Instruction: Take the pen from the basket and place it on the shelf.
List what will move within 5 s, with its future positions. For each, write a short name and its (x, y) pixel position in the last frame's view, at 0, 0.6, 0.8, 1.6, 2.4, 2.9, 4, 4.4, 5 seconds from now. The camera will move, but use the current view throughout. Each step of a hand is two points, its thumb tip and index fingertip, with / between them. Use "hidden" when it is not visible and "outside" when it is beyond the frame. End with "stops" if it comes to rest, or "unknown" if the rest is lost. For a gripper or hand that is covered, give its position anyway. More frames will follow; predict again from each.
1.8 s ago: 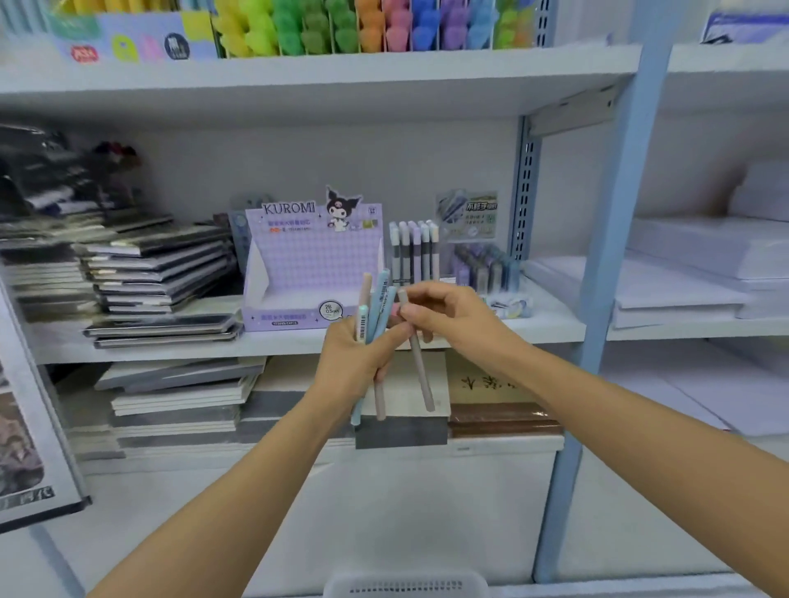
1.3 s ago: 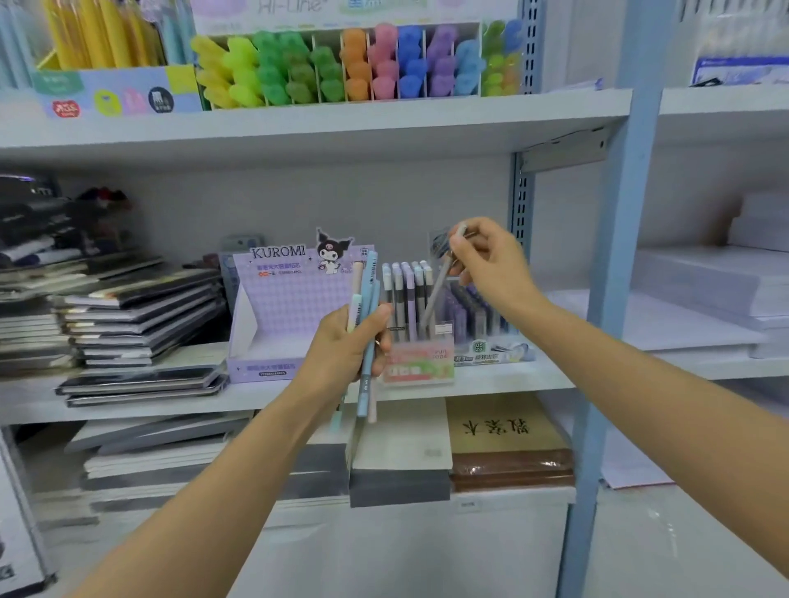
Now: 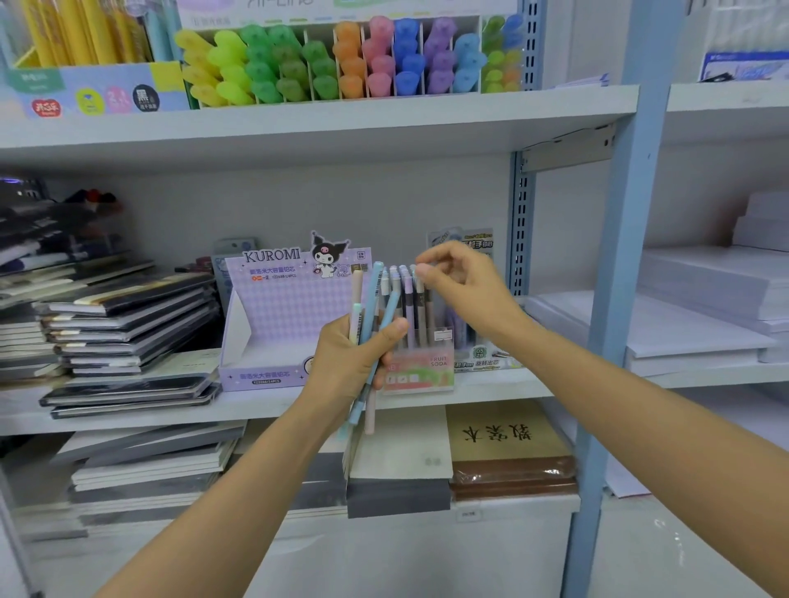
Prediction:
light blue pen: (377, 345) (393, 311) (419, 344) (441, 306) hidden hidden hidden hidden hidden
pale pink pen: (371, 395) (353, 369) (374, 374) (385, 367) (372, 369) (406, 291) (404, 308) (423, 318) (400, 338)
light blue pen: (369, 314) (312, 296) (353, 297) (371, 306) (364, 308) (320, 308) (355, 309) (356, 323) (352, 339)
pale pink pen: (356, 298) (297, 288) (339, 282) (362, 300) (351, 302) (315, 301) (350, 303) (347, 318) (343, 330)
mint green pen: (351, 360) (323, 360) (347, 360) (349, 361) (344, 367) (314, 376) (340, 349) (341, 355) (341, 377)
clear pen display box with pink label: (417, 367) (417, 367) (417, 367) (417, 367) (417, 367) (417, 367) (417, 367) (418, 375) (418, 385)
left hand: (404, 318)/(395, 336) (359, 285)/(358, 301) (396, 296)/(388, 312) (393, 310)/(393, 315) (397, 314)/(393, 317) (337, 316)/(355, 321) (383, 315)/(374, 320) (385, 331)/(376, 323) (389, 349)/(376, 336)
right hand: (417, 266)/(415, 263) (436, 334)/(438, 334) (417, 308)/(405, 315) (450, 258)/(443, 266) (392, 289)/(382, 296) (431, 234)/(422, 247) (411, 270)/(408, 283) (443, 281)/(435, 288) (402, 312)/(394, 301)

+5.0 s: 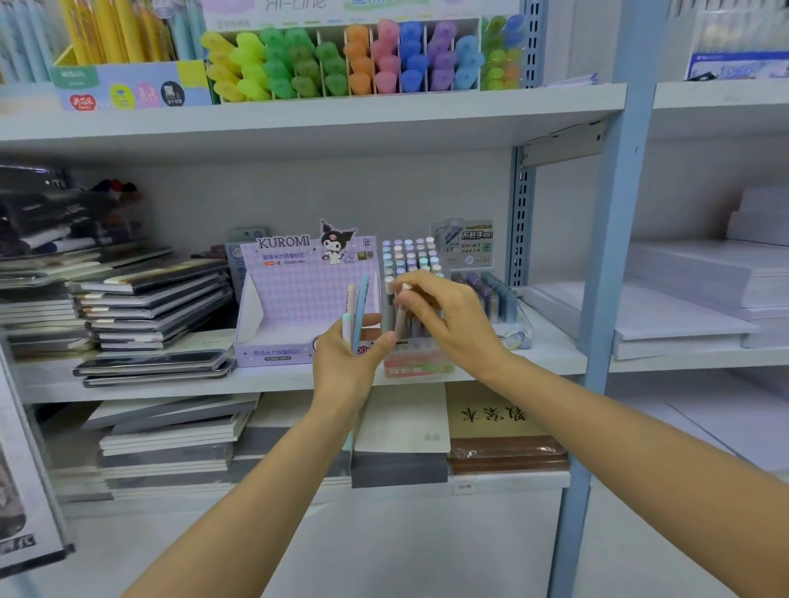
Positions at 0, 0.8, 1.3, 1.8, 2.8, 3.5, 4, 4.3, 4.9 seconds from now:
pale pink pen: (402, 316) (392, 298) stops
light blue pen: (359, 316) (352, 290) (408, 266) (399, 285) (416, 291) (403, 301) stops
pale pink pen: (350, 308) (346, 286) (355, 281) (337, 276) (370, 293) (379, 287) (396, 264) (394, 285) (449, 258)
mint green pen: (348, 351) (338, 324) (330, 343) (340, 332) (351, 325) (355, 318) (321, 326) (333, 316) (364, 312)
left hand: (393, 326)/(380, 315) (374, 297)/(376, 303) (357, 277)/(379, 303) (376, 271)/(377, 275) (389, 308)/(387, 307) (379, 297)/(394, 311) (364, 278)/(364, 278) (369, 258)/(378, 263) (366, 280)/(395, 295)
right hand: (404, 291)/(397, 282) (396, 256)/(392, 229) (435, 234)/(431, 235) (418, 304)/(405, 297) (422, 259)/(417, 262) (402, 247)/(395, 243) (449, 256)/(448, 258) (425, 308)/(425, 314) (475, 195)/(463, 204)

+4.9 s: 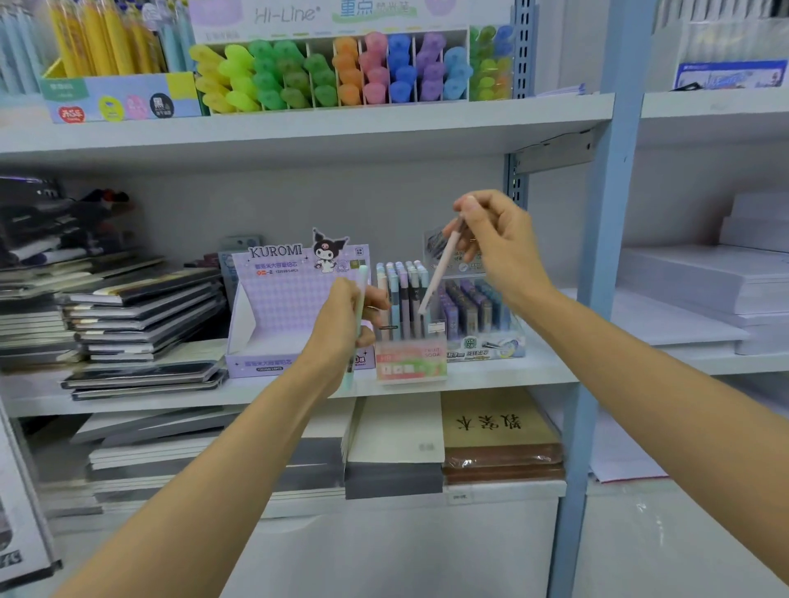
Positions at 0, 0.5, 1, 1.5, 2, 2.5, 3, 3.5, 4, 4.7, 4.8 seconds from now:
pale pink pen: (440, 268) (420, 300) (423, 302) (431, 307) (423, 323) (408, 318) (407, 314) stops
mint green pen: (355, 323) (370, 310) (387, 310) (377, 323) (378, 338) (376, 323) (382, 306) (389, 290) (420, 297) (422, 305) (422, 307)
left hand: (357, 290)/(386, 306) (374, 296)/(386, 313) (401, 302)/(389, 315) (396, 319)/(373, 314) (399, 335)/(371, 325) (397, 318)/(372, 312) (397, 298)/(387, 296) (379, 292)/(370, 288) (424, 290)/(418, 276) (394, 378)/(402, 318) (396, 378)/(402, 318)
right hand: (465, 205)/(453, 214) (424, 255)/(415, 264) (432, 256)/(425, 267) (449, 270)/(438, 282) (436, 290)/(426, 296) (409, 293)/(407, 284) (390, 262)/(385, 248) (435, 290)/(429, 282) (411, 262)/(404, 267) (415, 276)/(415, 268) (415, 282)/(421, 265)

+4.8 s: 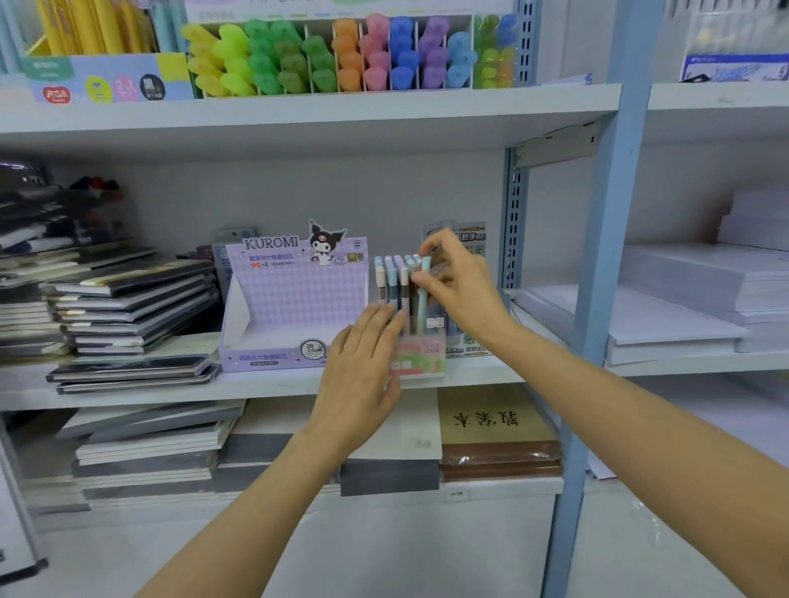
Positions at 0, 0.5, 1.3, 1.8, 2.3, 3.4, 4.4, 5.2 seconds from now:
whitish gray pen: hidden hidden outside outside outside hidden outside (381, 436)
small purple lead case: hidden hidden outside outside outside outside outside (417, 445)
mint green pen: hidden hidden hidden outside outside outside outside (370, 512)
left hand: (394, 373)/(401, 312) (350, 433)/(358, 401) outside outside outside outside outside (397, 446)/(405, 457)
right hand: (414, 275)/(421, 258) (387, 389)/(382, 391) outside outside outside outside outside (420, 455)/(405, 454)

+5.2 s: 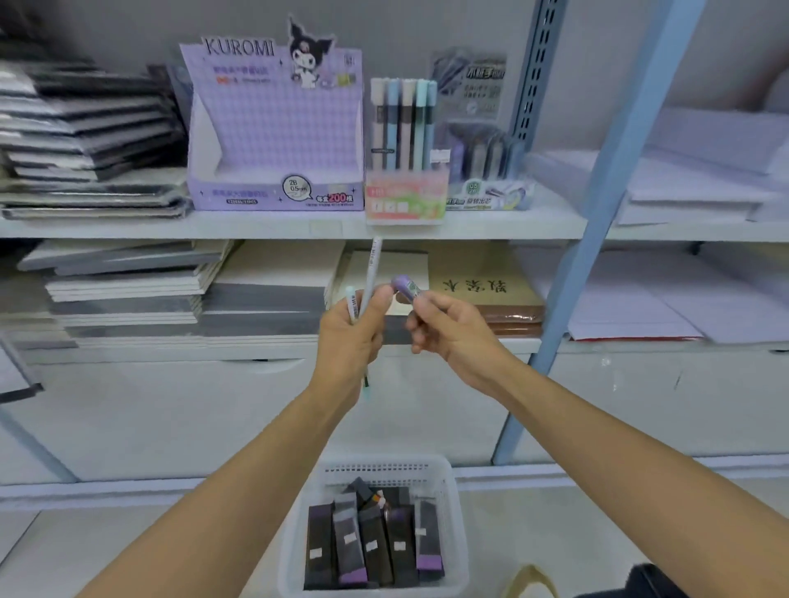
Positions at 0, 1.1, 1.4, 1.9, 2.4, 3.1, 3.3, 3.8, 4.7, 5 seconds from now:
whitish gray pen: (371, 279) (441, 133) (441, 132) (445, 150) (411, 169) (461, 92) (445, 115) (440, 126) hidden hidden
small purple lead case: (408, 290) (504, 157) (500, 161) hidden hidden hidden hidden hidden hidden hidden
mint green pen: (359, 340) (414, 156) (413, 154) (404, 154) (338, 148) (350, 159) (348, 155) (349, 160) (378, 95) (363, 98)
left hand: (388, 288)/(395, 302) (433, 148)/(447, 170) (434, 147)/(447, 167) (446, 158)/(446, 177) (389, 137)/(392, 136) (389, 152)/(392, 146) (390, 153)/(398, 140) (393, 162)/(401, 151) (363, 134)/(366, 126) (343, 86)/(345, 85)
right hand: (411, 301)/(395, 299) (509, 128)/(501, 122) (499, 138)/(502, 124) (461, 111)/(450, 97) (432, 161)/(420, 167) outside/(482, 5) (449, 48)/(441, 54) (438, 85)/(433, 57) (443, 94)/(438, 90) (412, 169)/(408, 169)

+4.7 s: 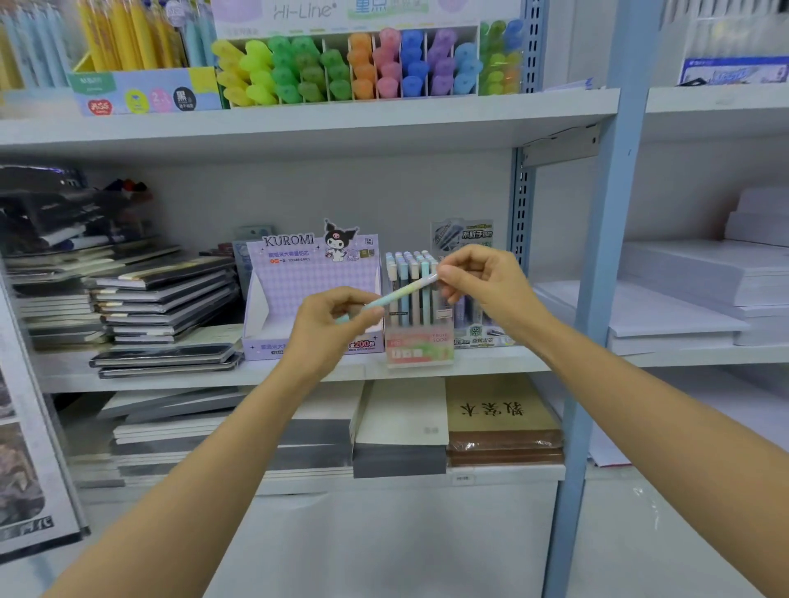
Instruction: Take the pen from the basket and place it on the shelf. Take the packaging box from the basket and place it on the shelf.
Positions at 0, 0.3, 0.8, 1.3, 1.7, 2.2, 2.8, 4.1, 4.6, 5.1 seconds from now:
mint green pen: (390, 297) (379, 301) (452, 265) (452, 279) (448, 296) (460, 313) (439, 309) hidden hidden hidden
left hand: (380, 309)/(382, 303) (365, 283)/(366, 279) (415, 332)/(413, 294) (407, 353)/(411, 308) (398, 351)/(406, 335) (414, 344)/(409, 352) (410, 340)/(416, 327) outside outside outside
right hand: (440, 276)/(436, 273) (420, 330)/(417, 329) (471, 223)/(463, 230) (460, 236)/(455, 246) (453, 257)/(449, 265) (462, 281)/(458, 288) (439, 296)/(444, 285) outside outside outside

